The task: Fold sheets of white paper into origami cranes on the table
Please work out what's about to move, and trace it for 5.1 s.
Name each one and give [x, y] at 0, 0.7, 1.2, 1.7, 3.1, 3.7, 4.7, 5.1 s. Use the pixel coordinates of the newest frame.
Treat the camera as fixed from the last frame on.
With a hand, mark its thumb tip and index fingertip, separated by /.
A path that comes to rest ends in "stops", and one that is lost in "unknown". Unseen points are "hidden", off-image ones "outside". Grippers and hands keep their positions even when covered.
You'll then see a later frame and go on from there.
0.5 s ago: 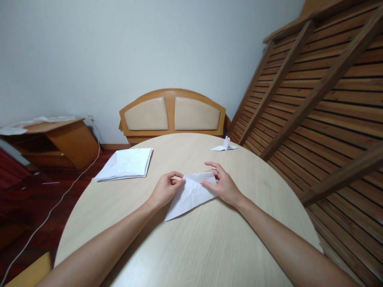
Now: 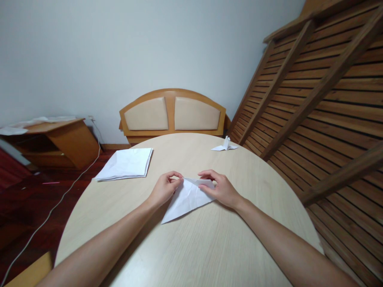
white origami paper sheet: [189, 198] [185, 198] [193, 193] [191, 190] [192, 187] [197, 189] stops
left hand: [186, 180]/[184, 180] [182, 182]/[183, 181] [191, 198]/[195, 184] [193, 200]/[191, 181] [184, 189]/[188, 178] [187, 186]/[189, 171] [192, 200]/[194, 184] [189, 199]/[192, 184]
right hand: [200, 186]/[198, 176] [205, 197]/[193, 195] [197, 203]/[190, 187] [196, 204]/[193, 181] [200, 186]/[196, 185] [202, 178]/[199, 173] [198, 192]/[192, 181] [200, 190]/[196, 176]

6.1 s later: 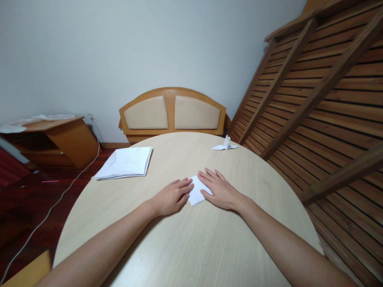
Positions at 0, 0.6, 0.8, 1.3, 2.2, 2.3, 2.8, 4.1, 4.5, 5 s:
white origami paper sheet: [197, 191] [199, 188] [196, 189] [195, 183] [196, 184] [196, 184] [196, 184] [192, 177] [193, 182] [196, 190]
left hand: [189, 196]/[197, 187] [190, 197]/[197, 186] [188, 196]/[196, 185] [188, 195]/[193, 188] [189, 192]/[193, 189] [189, 194]/[193, 189] [188, 191]/[192, 190] [190, 190]/[192, 180] [188, 187]/[189, 181] [190, 195]/[195, 185]
right hand: [199, 192]/[194, 176] [204, 186]/[199, 175] [196, 202]/[188, 187] [197, 193]/[192, 195] [201, 192]/[196, 193] [201, 193]/[196, 193] [201, 193]/[196, 192] [196, 200]/[194, 179] [203, 198]/[199, 197] [203, 201]/[194, 187]

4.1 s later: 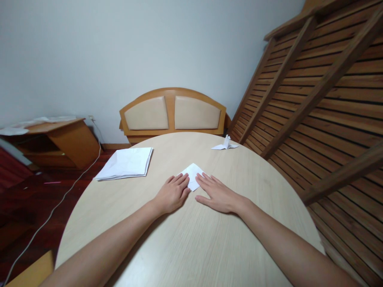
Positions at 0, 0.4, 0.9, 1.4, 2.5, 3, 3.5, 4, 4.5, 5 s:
white origami paper sheet: [192, 177] [193, 181] [196, 189] [196, 188] [198, 190] [200, 193] [201, 194] [202, 193] stops
left hand: [190, 189]/[192, 179] [188, 186]/[189, 180] [190, 195]/[195, 184] [189, 200]/[195, 186] [191, 204]/[199, 192] [191, 209]/[200, 192] [193, 211]/[203, 195] [193, 207]/[203, 194] [192, 204]/[202, 193] [193, 199]/[200, 184]
right hand: [196, 200]/[194, 179] [202, 198]/[199, 196] [203, 200]/[193, 186] [211, 195]/[206, 196] [207, 188]/[200, 186] [202, 188]/[199, 187] [201, 185]/[198, 180] [203, 184]/[201, 178] [200, 208]/[194, 178] [201, 192]/[196, 179]

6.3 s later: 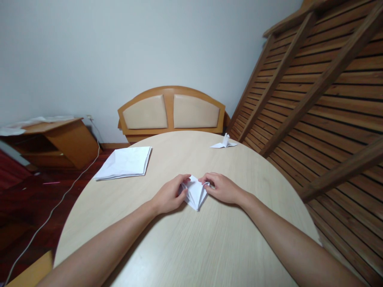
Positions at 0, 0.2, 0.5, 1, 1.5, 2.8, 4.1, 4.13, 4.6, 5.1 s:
white origami paper sheet: [196, 192] [196, 192] [196, 194] [197, 195] [197, 198] [197, 200] [196, 200] [197, 200] [192, 185] [192, 183]
left hand: [185, 191]/[191, 178] [184, 194]/[191, 180] [185, 187]/[189, 185] [188, 183]/[185, 185] [187, 184]/[191, 184] [186, 181]/[184, 170] [188, 189]/[193, 179] [190, 191]/[195, 181] [188, 190]/[185, 176] [184, 193]/[192, 179]
right hand: [205, 186]/[202, 186] [206, 183]/[204, 183] [205, 186]/[202, 184] [201, 180]/[206, 186] [198, 181]/[205, 188] [198, 185]/[199, 184] [195, 196]/[193, 191] [195, 195]/[193, 190] [194, 202]/[189, 181] [195, 198]/[190, 181]

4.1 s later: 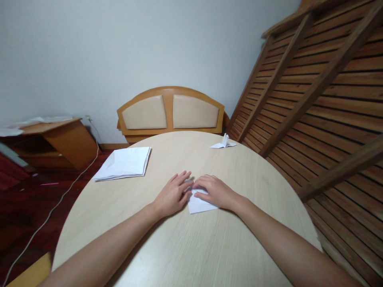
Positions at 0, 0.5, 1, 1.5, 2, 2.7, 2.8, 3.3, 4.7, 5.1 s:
white origami paper sheet: [197, 200] [192, 186] [192, 184] [193, 178] [196, 178] [198, 183] [199, 184] [194, 182] [189, 176] [190, 175]
left hand: [190, 192]/[195, 182] [188, 191]/[185, 177] [184, 193]/[192, 179] [187, 190]/[190, 183] [184, 180]/[185, 180] [182, 183]/[184, 171] [187, 190]/[193, 179] [188, 193]/[192, 185] [184, 185]/[186, 180] [189, 189]/[194, 185]
right hand: [196, 195]/[193, 191] [194, 202]/[189, 182] [195, 198]/[190, 182] [198, 183]/[193, 183] [201, 179]/[199, 179] [205, 173]/[203, 168] [205, 174]/[203, 168] [206, 185]/[200, 176] [192, 201]/[185, 187] [194, 208]/[188, 183]

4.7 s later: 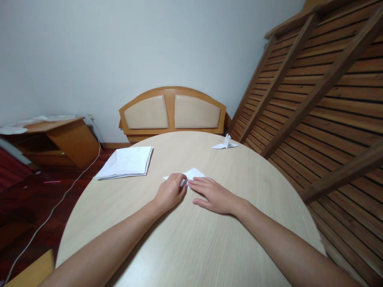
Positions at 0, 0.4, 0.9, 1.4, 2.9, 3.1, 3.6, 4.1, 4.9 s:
white origami paper sheet: [191, 176] [192, 175] [194, 178] [197, 184] [196, 185] stops
left hand: [186, 185]/[188, 180] [191, 189]/[196, 185] [191, 186]/[194, 185] [195, 196]/[193, 186] [193, 206]/[199, 186] [193, 206]/[199, 187] [194, 204]/[201, 189] [191, 200]/[201, 189] [196, 195]/[199, 181]
right hand: [194, 201]/[187, 187] [196, 208]/[190, 183] [201, 201]/[193, 194] [207, 178]/[203, 174] [201, 190]/[199, 187] [200, 189]/[196, 178] [203, 182]/[198, 175] [197, 203]/[191, 178] [200, 193]/[193, 176]

